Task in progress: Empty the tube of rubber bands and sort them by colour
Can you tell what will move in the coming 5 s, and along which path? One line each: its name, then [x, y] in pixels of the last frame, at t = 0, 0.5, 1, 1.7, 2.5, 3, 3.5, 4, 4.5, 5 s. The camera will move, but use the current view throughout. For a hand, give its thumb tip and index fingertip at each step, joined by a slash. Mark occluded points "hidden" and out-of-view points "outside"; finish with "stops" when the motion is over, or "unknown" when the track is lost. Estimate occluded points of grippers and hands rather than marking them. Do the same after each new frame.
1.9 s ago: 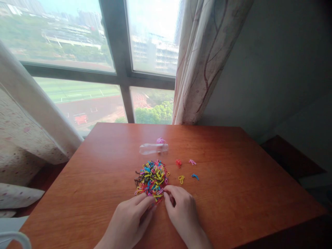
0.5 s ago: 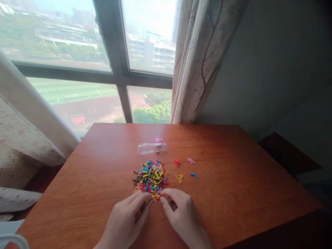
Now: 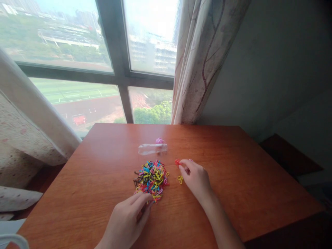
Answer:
red rubber band: hidden [154, 200] [168, 172] [177, 160] hidden hidden hidden hidden hidden hidden
yellow rubber band: hidden hidden hidden hidden hidden [162, 184] [161, 186] [162, 185] [181, 180] [181, 180]
left hand: [148, 203]/[153, 203] [147, 203]/[153, 203] [164, 171]/[166, 174] [173, 160]/[176, 160] [137, 196]/[141, 196] [141, 200]/[147, 200] [147, 197]/[150, 198] [152, 195]/[155, 191] [147, 195]/[153, 193] [147, 196]/[152, 193]
right hand: [182, 167]/[179, 166] [181, 165]/[179, 163] [184, 179]/[181, 177] [185, 182]/[180, 180] [172, 188]/[167, 185] [165, 185]/[162, 185] [164, 189]/[163, 188] [168, 186]/[167, 186] [183, 183]/[183, 183] [184, 184]/[182, 183]

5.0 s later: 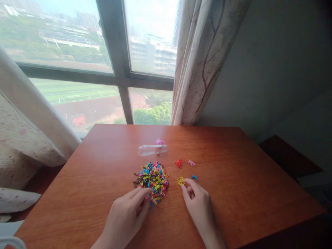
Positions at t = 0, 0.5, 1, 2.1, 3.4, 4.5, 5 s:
yellow rubber band: hidden hidden hidden hidden [154, 187] [167, 176] hidden
yellow rubber band: hidden hidden hidden hidden [162, 198] [168, 198] [187, 183]
left hand: [147, 198]/[152, 195] [151, 200]/[154, 196] [150, 202]/[155, 199] [150, 196]/[150, 199] [150, 188]/[152, 191] [167, 177]/[170, 178] [146, 195]/[149, 195]
right hand: [184, 186]/[181, 185] [171, 196]/[166, 195] [170, 197]/[165, 197] [164, 201]/[160, 198] [166, 204]/[162, 210] [170, 203]/[165, 205] [189, 187]/[187, 189]

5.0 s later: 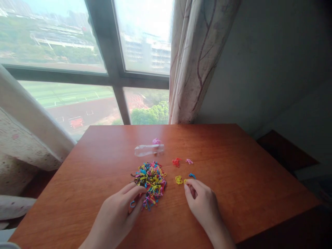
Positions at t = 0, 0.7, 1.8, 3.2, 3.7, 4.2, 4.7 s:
blue rubber band: hidden hidden [156, 207] [182, 187] [193, 177] [193, 177] hidden
blue rubber band: hidden hidden hidden hidden hidden [145, 205] [153, 200]
left hand: [143, 196]/[147, 196] [136, 203]/[141, 200] [145, 213]/[151, 214] [148, 208]/[152, 207] [146, 210]/[151, 207] [138, 212]/[144, 210] [147, 204]/[152, 204]
right hand: [187, 186]/[185, 188] [187, 184]/[183, 186] [161, 206]/[155, 205] [184, 189]/[184, 196] [196, 180]/[196, 184] [194, 179]/[196, 184] [192, 183]/[191, 188]

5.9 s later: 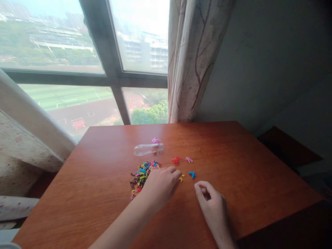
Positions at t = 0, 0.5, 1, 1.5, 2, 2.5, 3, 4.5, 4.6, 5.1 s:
dark brown rubber band: hidden hidden hidden hidden hidden hidden [151, 204] [202, 168] stops
left hand: [177, 179]/[176, 181] [130, 192]/[132, 192] [137, 199]/[140, 198] [137, 189]/[140, 184] [144, 197]/[148, 196] [145, 198]/[151, 195] [138, 200]/[142, 197] [137, 198]/[141, 194] stops
right hand: [196, 186]/[195, 190] [178, 192]/[174, 192] [164, 190]/[160, 186] [164, 189]/[158, 186] [165, 189]/[160, 187] [165, 193]/[159, 191] [156, 211]/[151, 210] [205, 168]/[203, 169] [203, 172]/[200, 173] [165, 207]/[160, 209]

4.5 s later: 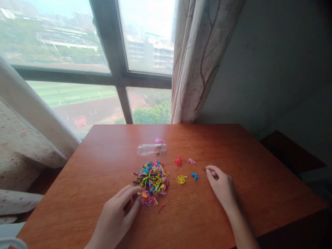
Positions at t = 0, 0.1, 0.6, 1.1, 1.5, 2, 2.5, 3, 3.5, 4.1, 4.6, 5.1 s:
red rubber band: [161, 207] [161, 207] [160, 209] [159, 199] hidden hidden hidden hidden hidden hidden hidden hidden
red rubber band: hidden hidden hidden hidden hidden hidden [159, 195] [162, 195] [161, 195] [163, 192] [179, 164] [181, 162]
left hand: [140, 197]/[144, 193] [140, 197]/[144, 194] [140, 198]/[144, 194] [139, 199]/[144, 195] [141, 205]/[144, 201] [146, 200]/[149, 199] [150, 199]/[154, 199] [146, 199]/[151, 200] [153, 200]/[155, 193] [151, 198]/[155, 198] stops
right hand: [208, 170]/[206, 171] [206, 173]/[203, 174] [167, 207]/[162, 209] [165, 199]/[161, 200] [166, 200]/[160, 199] [166, 199]/[160, 199] [165, 199]/[161, 196] [168, 195]/[164, 196] [167, 197]/[163, 198] [169, 195]/[165, 197] [183, 166]/[181, 168] [186, 164]/[183, 164]

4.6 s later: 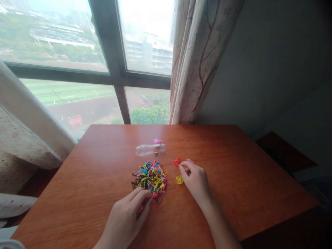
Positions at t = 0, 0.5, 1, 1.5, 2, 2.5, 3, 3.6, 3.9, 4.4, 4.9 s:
red rubber band: [155, 196] [154, 195] [160, 183] [179, 161] [178, 159] hidden hidden hidden hidden hidden hidden
pink rubber band: hidden hidden hidden hidden hidden hidden [161, 193] [161, 194] [166, 192] [189, 169] [191, 162]
left hand: [148, 199]/[152, 199] [147, 200]/[152, 199] [155, 184]/[158, 186] [174, 160]/[175, 162] [174, 157]/[175, 160] [159, 171]/[160, 173] [135, 201]/[136, 201] [138, 202]/[142, 204] stops
right hand: [182, 167]/[180, 169] [184, 164]/[181, 165] [172, 194]/[166, 196] [171, 197]/[165, 198] [172, 197]/[165, 198] [171, 198]/[165, 198] [169, 194]/[165, 195] [169, 194]/[166, 199] [169, 195]/[167, 200] [192, 173]/[191, 176] [195, 164]/[193, 167]

